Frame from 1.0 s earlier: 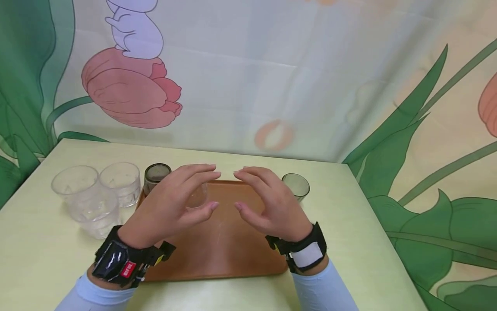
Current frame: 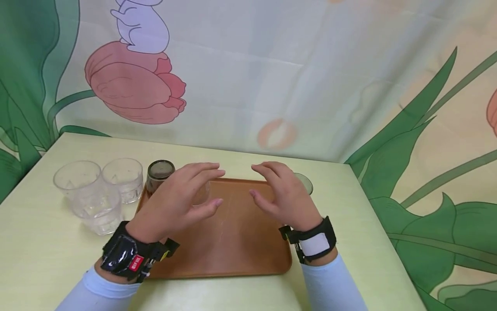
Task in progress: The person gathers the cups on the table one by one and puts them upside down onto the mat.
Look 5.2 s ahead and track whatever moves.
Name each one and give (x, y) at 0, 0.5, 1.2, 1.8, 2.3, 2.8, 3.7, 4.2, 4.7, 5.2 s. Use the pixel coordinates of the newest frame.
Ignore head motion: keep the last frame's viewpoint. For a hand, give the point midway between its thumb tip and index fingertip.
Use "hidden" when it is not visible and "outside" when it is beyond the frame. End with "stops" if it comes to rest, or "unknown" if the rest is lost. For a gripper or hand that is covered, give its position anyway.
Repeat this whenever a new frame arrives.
smoky gray glass cup: (303, 186) (303, 186) (303, 186) (303, 186) (286, 194) stops
right hand: (247, 177) (257, 177) (269, 177) (273, 177) stops

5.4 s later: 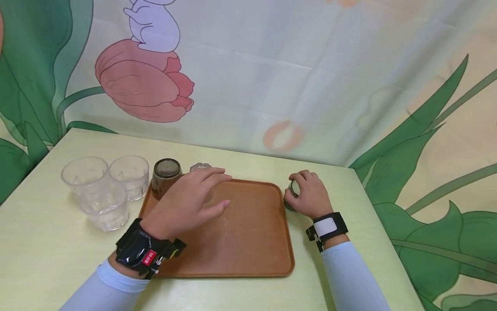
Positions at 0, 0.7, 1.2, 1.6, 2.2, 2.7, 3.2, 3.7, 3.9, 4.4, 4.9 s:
smoky gray glass cup: (295, 194) (294, 193) (287, 193) (279, 194) (272, 194) (268, 195) (263, 195) (257, 197) (255, 198) (250, 200) (249, 199)
left hand: (228, 186) (233, 191) (231, 191) (231, 190) (233, 191) (234, 191) (233, 192) (234, 192) stops
right hand: (280, 181) (281, 179) (276, 180) (270, 181) (265, 181) (261, 181) (257, 183) (252, 184) (250, 185) (247, 187) (245, 185)

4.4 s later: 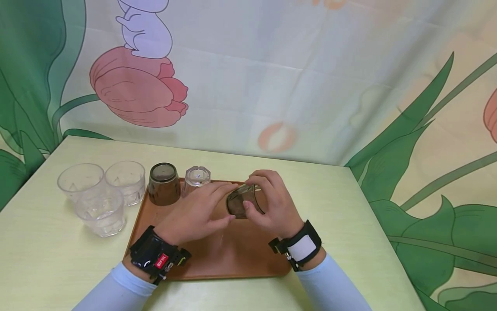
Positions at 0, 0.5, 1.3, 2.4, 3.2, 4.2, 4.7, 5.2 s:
right hand: (242, 188) (240, 186) (234, 186) (241, 194) (242, 192) (256, 190) (268, 196) (266, 201)

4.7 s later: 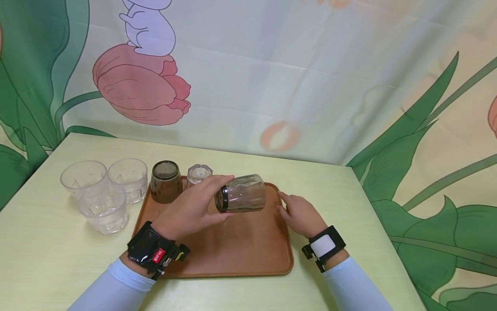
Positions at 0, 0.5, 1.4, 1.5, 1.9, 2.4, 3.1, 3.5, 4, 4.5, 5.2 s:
smoky gray glass cup: (241, 194) (241, 193) (241, 194) (240, 194) (240, 195) (238, 189) (239, 184) (237, 185) (236, 186) (233, 187) (231, 188)
left hand: (229, 192) (229, 191) (228, 192) (228, 191) (228, 191) (228, 184) (232, 177) stops

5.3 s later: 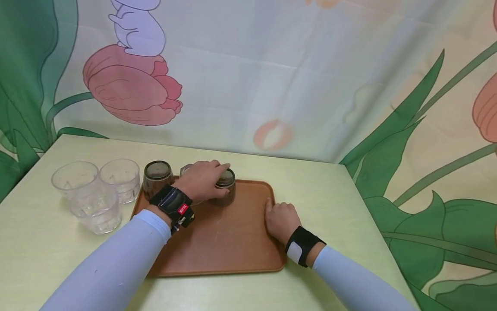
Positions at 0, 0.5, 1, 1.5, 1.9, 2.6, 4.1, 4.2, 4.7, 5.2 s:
left hand: (226, 175) (227, 176) (226, 175) (224, 172) (221, 171) (214, 170) (207, 169) (205, 168) (210, 173) (211, 174)
right hand: (262, 200) (262, 200) (262, 200) (262, 199) (262, 200) (262, 200) (247, 176) (243, 171) (232, 174) (229, 176)

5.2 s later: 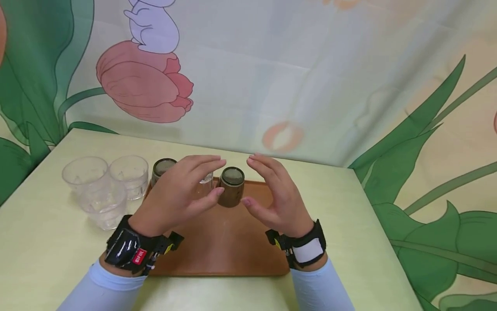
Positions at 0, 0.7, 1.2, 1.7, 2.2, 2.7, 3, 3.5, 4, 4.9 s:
left hand: (222, 174) (185, 168) (153, 171) (137, 180) (135, 185) (133, 188) (133, 189) (132, 191) (131, 195) (130, 187)

